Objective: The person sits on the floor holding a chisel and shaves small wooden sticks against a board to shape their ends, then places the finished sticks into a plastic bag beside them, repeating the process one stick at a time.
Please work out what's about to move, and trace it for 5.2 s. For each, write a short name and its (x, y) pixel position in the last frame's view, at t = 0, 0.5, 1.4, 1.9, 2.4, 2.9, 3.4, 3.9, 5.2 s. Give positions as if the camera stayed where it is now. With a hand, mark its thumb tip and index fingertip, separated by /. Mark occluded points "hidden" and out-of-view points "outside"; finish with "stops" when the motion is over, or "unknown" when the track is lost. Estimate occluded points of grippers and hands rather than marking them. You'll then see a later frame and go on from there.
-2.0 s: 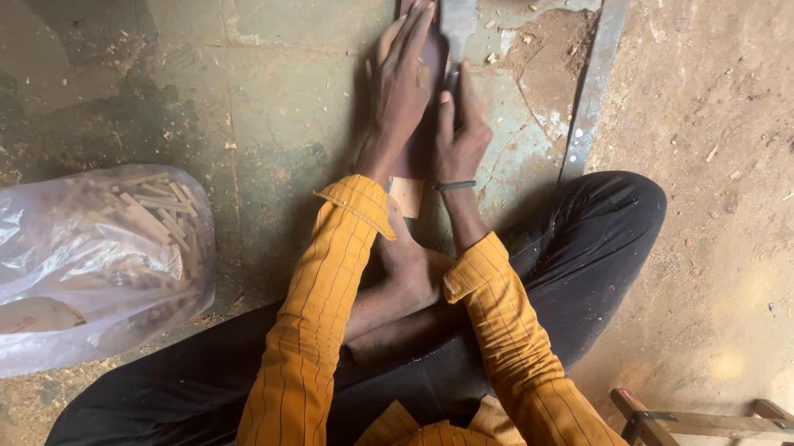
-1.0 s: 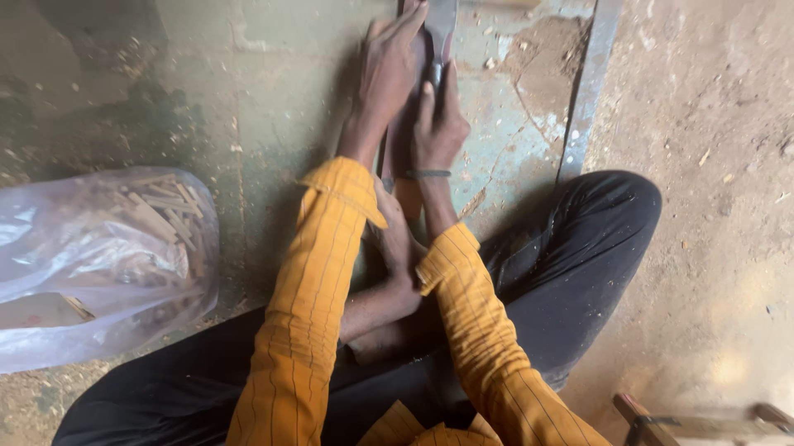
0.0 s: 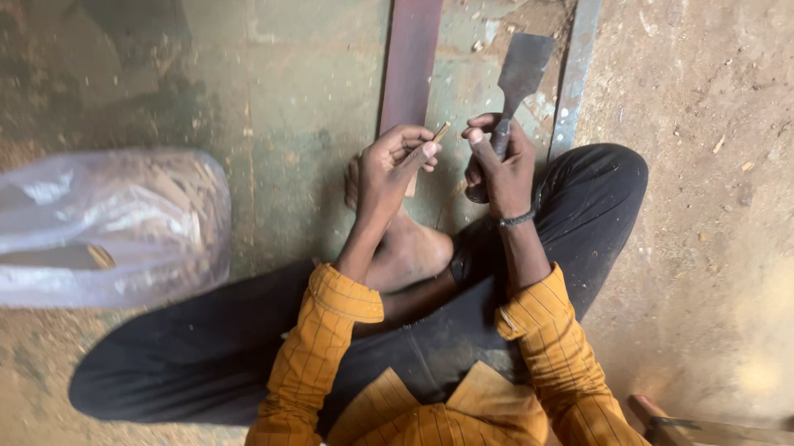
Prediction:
wide-bladed chisel with dark handle: (506, 114) (476, 133) (465, 144) (473, 129) (503, 124) (507, 125) (513, 124) (449, 124) (458, 79)
small wooden stick: (438, 136) (422, 157) (416, 158) (363, 133) (278, 124) stops
small wooden stick: hidden hidden hidden hidden hidden hidden (91, 252) hidden outside
left hand: (431, 145)/(432, 134) (413, 169)/(410, 151) (399, 159)/(404, 147) (363, 135)/(361, 128) (196, 165)/(182, 142) (113, 218)/(111, 219) (102, 239)/(95, 235) (165, 195)/(150, 165) (411, 68)/(414, 34)
right hand: (477, 133)/(477, 126) (445, 157)/(444, 148) (435, 168)/(435, 162) (459, 140)/(451, 153) (486, 127)/(482, 122) (494, 124)/(489, 123) (504, 122)/(496, 121) (455, 143)/(453, 153) (455, 122)/(474, 75)

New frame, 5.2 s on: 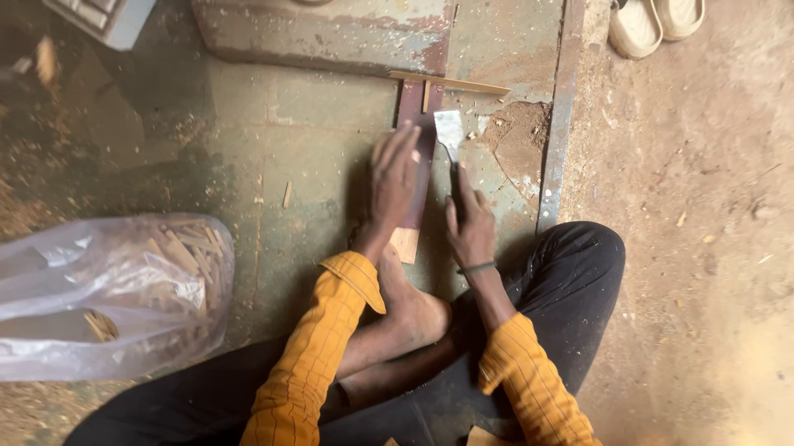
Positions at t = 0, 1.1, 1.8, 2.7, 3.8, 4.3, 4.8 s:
wide-bladed chisel with dark handle: (453, 164) (443, 137) (439, 158) (437, 154) (441, 157) (438, 152) (438, 130)
left hand: (411, 152)/(415, 126) (430, 157)/(439, 114) (427, 184)/(436, 143) (431, 165)/(437, 126) (429, 166)/(440, 127) (430, 163)/(438, 121) (430, 134)/(443, 94)
right hand: (450, 199)/(467, 161) (439, 173)/(446, 128) (439, 200)/(445, 157) (432, 195)/(441, 153) (439, 196)/(447, 156) (437, 194)/(443, 150) (428, 163)/(440, 122)

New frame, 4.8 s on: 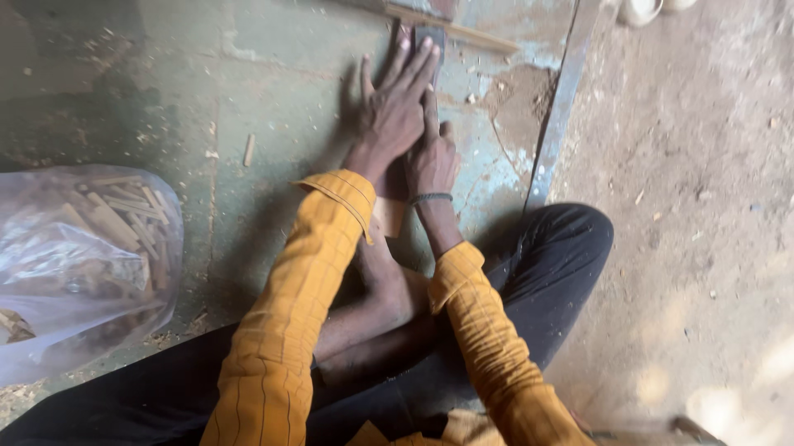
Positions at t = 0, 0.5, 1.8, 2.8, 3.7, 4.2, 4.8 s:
wide-bladed chisel with dark handle: (428, 84) (426, 109) (430, 101) (418, 108) (433, 83) (495, 133) (468, 151)
small wooden stick: (426, 41) (426, 41) (426, 41) (426, 41) (426, 41) (426, 41) (407, 106)
left hand: (418, 88)/(438, 40) (401, 127)/(423, 72) (401, 118)/(430, 63) (385, 119)/(423, 67) (399, 99)/(436, 41) (416, 73)/(406, 42) (401, 120)/(402, 105)
right hand: (414, 122)/(433, 75) (412, 145)/(433, 99) (413, 138)/(439, 94) (404, 143)/(432, 100) (424, 116)/(443, 81) (490, 156)/(479, 143) (447, 169)/(451, 196)

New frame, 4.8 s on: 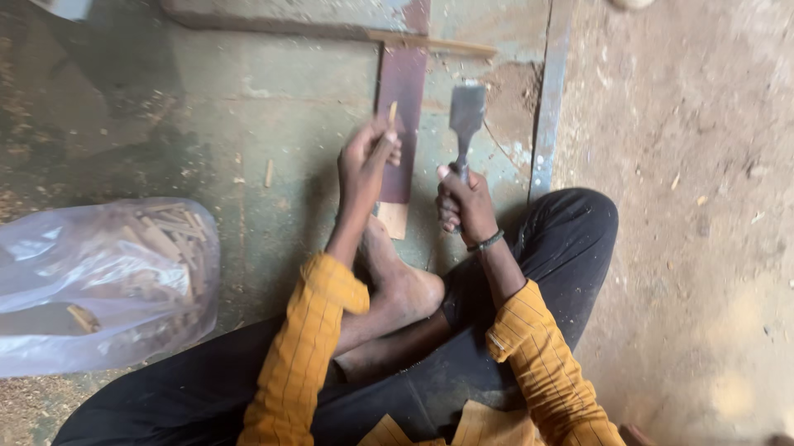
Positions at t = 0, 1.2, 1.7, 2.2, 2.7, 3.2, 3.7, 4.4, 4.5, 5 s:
wide-bladed chisel with dark handle: (463, 151) (426, 239) (573, 140) (472, 138) (462, 140) (447, 126) (429, 124) (429, 115) (424, 121) (428, 101)
small wooden stick: (392, 116) (346, 142) (375, 141) (401, 77) (407, 69) (405, 58) stops
left hand: (394, 131)/(396, 118) (377, 152)/(376, 134) (375, 120)/(381, 119) (409, 53)/(402, 46) (411, 83)/(407, 71) (394, 89)/(395, 70) (403, 122)/(407, 95) (397, 132)/(409, 91) (395, 137)/(406, 98) (399, 117)/(411, 75)
right hand: (444, 171)/(453, 196) (444, 292)/(420, 238) (521, 200)/(556, 154) (462, 180)/(480, 149) (454, 179)/(473, 134) (449, 159)/(452, 121) (435, 154)/(432, 117) (432, 153)/(433, 115) (430, 159)/(430, 121) (426, 130)/(429, 92)

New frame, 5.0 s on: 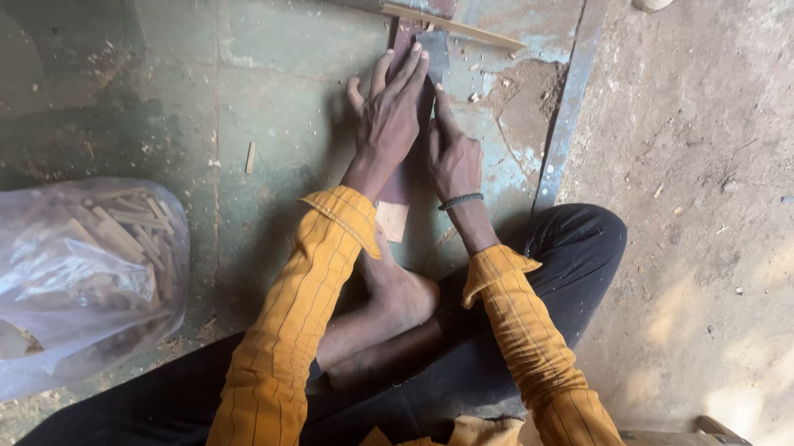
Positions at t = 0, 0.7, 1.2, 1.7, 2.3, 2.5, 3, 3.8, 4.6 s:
wide-bladed chisel with dark handle: (438, 87) (425, 106) (426, 106) (428, 98) (432, 78) (436, 84) (502, 135) (529, 103) (450, 105)
small wooden stick: (427, 40) (427, 40) (427, 40) (427, 40) hidden hidden hidden (442, 30) (446, 34)
left hand: (401, 100)/(421, 53) (386, 119)/(414, 63) (393, 123)/(414, 68) (391, 112)/(419, 56) (402, 86)/(426, 26) (398, 81)/(419, 27) (452, 23)/outside (462, 5)/outside (423, 119)/(447, 78)
right hand: (433, 120)/(442, 78) (414, 133)/(433, 86) (413, 132)/(432, 85) (414, 124)/(433, 77) (418, 97)/(438, 47) (427, 98)/(451, 58) (505, 148)/(486, 141) (504, 151)/(536, 114) (449, 144)/(457, 103)

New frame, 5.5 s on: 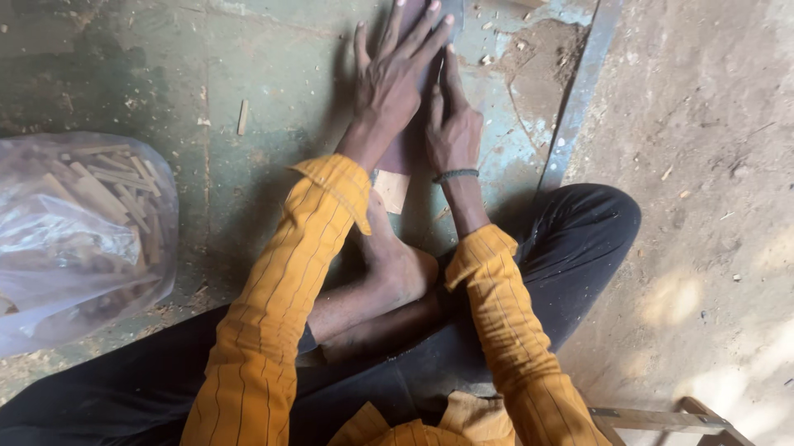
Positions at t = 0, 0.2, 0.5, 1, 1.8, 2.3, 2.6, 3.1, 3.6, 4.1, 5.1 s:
wide-bladed chisel with dark handle: (447, 52) (445, 48) (446, 43) (441, 38) (504, 137) (463, 94) (443, 80) (441, 47) (444, 70) (442, 42) (499, 113)
left hand: (398, 71)/(447, 19) (396, 64)/(448, 10) (396, 68)/(448, 12) (413, 66)/(447, 5) (449, 10)/outside (409, 75)/(427, 32) (405, 96)/(435, 46) (409, 64)/(441, 8) (406, 83)/(440, 27) (417, 34)/outside (429, 6)/outside
right hand: (438, 88)/(456, 43) (434, 79)/(453, 32) (433, 75)/(453, 31) (420, 65)/(447, 22) (529, 159)/(514, 113) (452, 145)/(482, 94) (434, 124)/(449, 72) (424, 82)/(449, 24) (429, 108)/(450, 59) (421, 75)/(451, 17) (482, 142)/(494, 118)

